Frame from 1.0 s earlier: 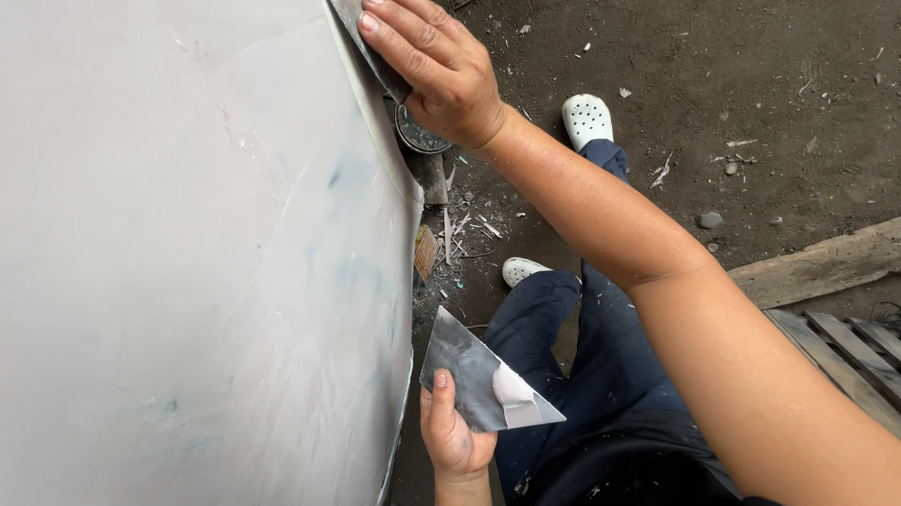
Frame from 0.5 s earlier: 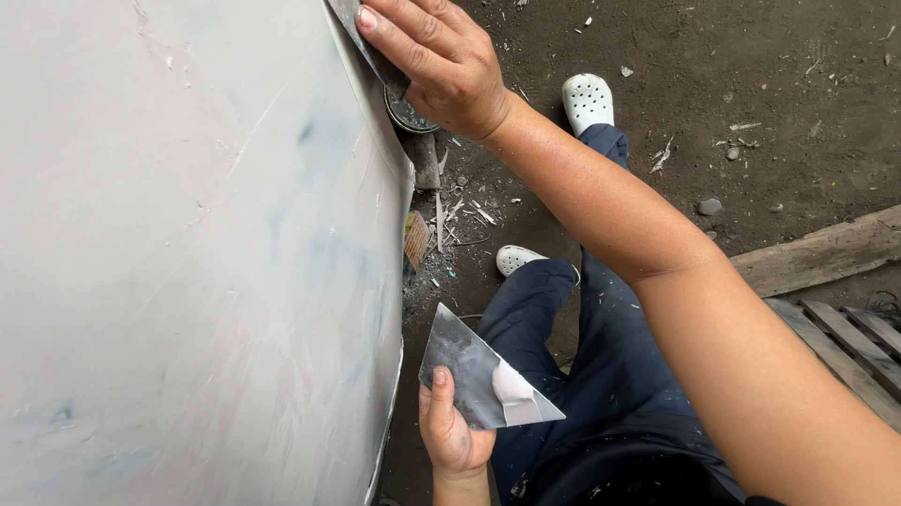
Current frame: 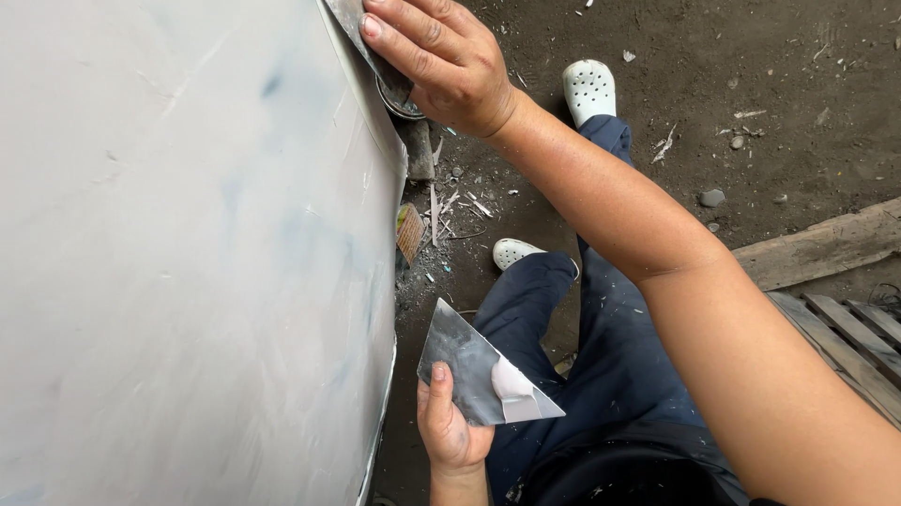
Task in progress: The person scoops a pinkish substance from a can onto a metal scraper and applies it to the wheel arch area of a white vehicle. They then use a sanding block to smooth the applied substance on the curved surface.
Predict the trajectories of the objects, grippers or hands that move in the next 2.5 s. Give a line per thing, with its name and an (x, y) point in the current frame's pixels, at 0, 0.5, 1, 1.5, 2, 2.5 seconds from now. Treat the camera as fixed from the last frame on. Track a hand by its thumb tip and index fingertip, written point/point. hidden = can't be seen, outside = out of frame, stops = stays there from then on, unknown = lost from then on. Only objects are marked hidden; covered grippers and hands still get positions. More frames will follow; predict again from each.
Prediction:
triangular metal scraper with pink putty: (477, 375) (469, 361) (470, 299) (456, 259) stops
wide flat metal spreader: (373, 45) (377, 71) (373, 87) (388, 110) (398, 118) (403, 120)
left hand: (439, 366)/(451, 344) (434, 355)/(446, 335) (442, 301)/(443, 279) (434, 266)/(431, 248) stops
right hand: (398, 37)/(364, 26) (395, 77)/(375, 73) (391, 107)/(374, 113) (394, 126)/(386, 136) (404, 128)/(396, 143) (411, 130)/(403, 149)

